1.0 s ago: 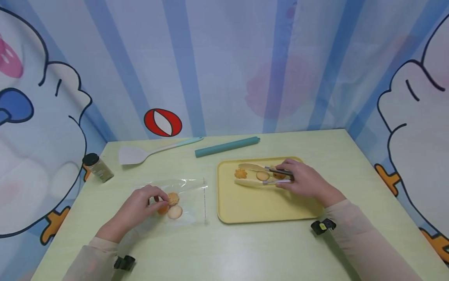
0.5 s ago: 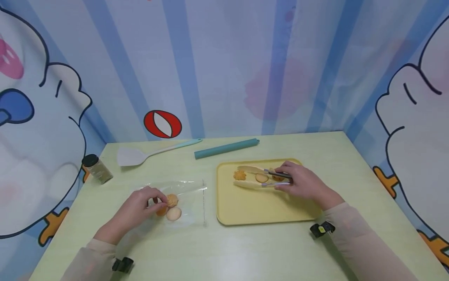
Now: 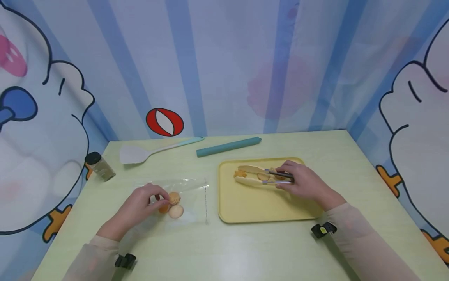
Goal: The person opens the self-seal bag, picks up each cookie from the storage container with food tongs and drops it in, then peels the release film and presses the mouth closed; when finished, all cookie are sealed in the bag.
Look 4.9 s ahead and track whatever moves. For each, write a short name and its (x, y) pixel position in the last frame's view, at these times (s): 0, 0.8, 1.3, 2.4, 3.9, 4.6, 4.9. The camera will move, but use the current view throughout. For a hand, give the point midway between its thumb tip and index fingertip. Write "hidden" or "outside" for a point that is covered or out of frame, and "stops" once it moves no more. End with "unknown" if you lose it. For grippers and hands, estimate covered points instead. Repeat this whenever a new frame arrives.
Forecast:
yellow-tipped metal food tongs: (275, 176) (242, 192) (222, 195) (232, 192) (295, 177) (295, 177) (290, 178)
flower-shaped cookie: (240, 174) (208, 193) (190, 199) (182, 205) stops
right hand: (270, 175) (244, 188) (226, 191) (235, 188) (291, 176) (292, 175) (287, 176)

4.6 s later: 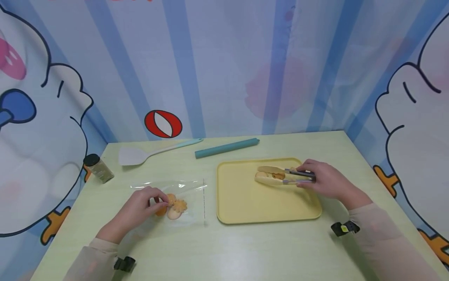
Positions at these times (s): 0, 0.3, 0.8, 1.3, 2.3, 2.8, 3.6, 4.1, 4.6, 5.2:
yellow-tipped metal food tongs: (293, 177) (287, 178) (266, 186) (245, 191) (215, 192) (211, 192) (246, 188) (277, 183) (301, 180) (310, 180)
pale round cookie: (261, 176) (255, 178) (233, 187) (212, 195) (183, 199) stops
right hand: (290, 176) (285, 177) (266, 183) (245, 188) (217, 188) (214, 189) (246, 185) (277, 182) (298, 180) (308, 181)

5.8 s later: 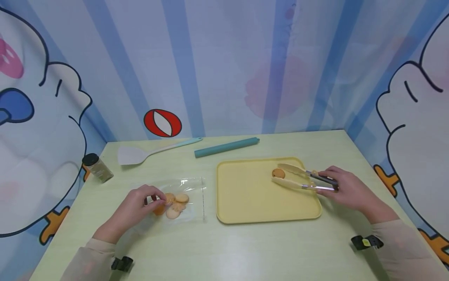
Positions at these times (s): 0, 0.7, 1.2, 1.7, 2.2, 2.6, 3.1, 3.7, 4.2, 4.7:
yellow-tipped metal food tongs: (311, 180) (302, 185) (276, 189) (251, 191) (239, 194) (228, 196) (225, 196) (213, 197) (212, 198) (225, 197)
golden-brown round cookie: (279, 173) (268, 180) (241, 186) (216, 191) (205, 197) (196, 200) (193, 200) (180, 203) (176, 204) (176, 205)
right hand: (308, 180) (299, 184) (276, 187) (251, 188) (241, 191) (231, 192) (228, 191) (217, 193) (216, 194) (228, 193)

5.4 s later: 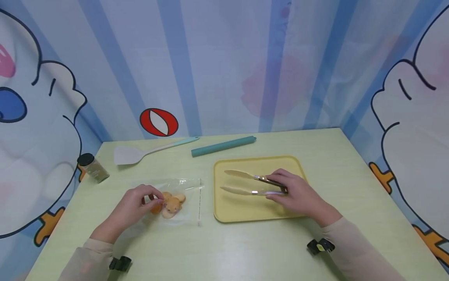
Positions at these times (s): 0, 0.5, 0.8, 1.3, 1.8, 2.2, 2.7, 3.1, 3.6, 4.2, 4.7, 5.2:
yellow-tipped metal food tongs: (262, 185) (306, 175) (332, 174) (348, 179) (349, 181) stops
left hand: (166, 195) (168, 196) (167, 195) (166, 195) (166, 195) (166, 196) (166, 196) (167, 195) (170, 194) (178, 187) (191, 182) (192, 183)
right hand: (262, 184) (302, 176) (325, 175) (340, 179) (343, 181) (343, 184) (332, 173) (299, 171) (256, 171) (222, 177) (206, 181) (200, 180)

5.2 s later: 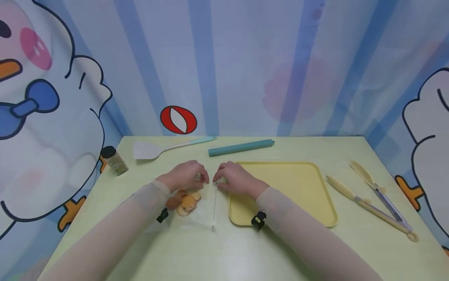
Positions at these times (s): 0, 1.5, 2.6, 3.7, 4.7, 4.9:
thin release film strip: (215, 205) (214, 206) (214, 206) (213, 205) (224, 215) (227, 217)
right hand: (216, 181) (217, 178) (217, 183) (229, 194) (246, 213) (248, 217)

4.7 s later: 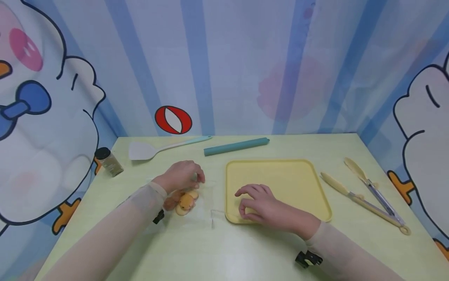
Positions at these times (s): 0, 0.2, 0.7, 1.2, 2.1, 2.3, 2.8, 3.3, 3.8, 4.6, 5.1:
thin release film strip: (220, 213) (222, 215) (232, 226) (233, 243) (240, 247) (245, 241) (254, 241) stops
left hand: (203, 182) (203, 182) (203, 182) (203, 182) (203, 182) (202, 182) (203, 182) (203, 182) (203, 183) (201, 176) (193, 173)
right hand: (242, 211) (244, 215) (253, 229) (252, 251) (263, 245) (268, 236) (277, 227) (285, 223) (279, 213) (264, 195) (248, 185)

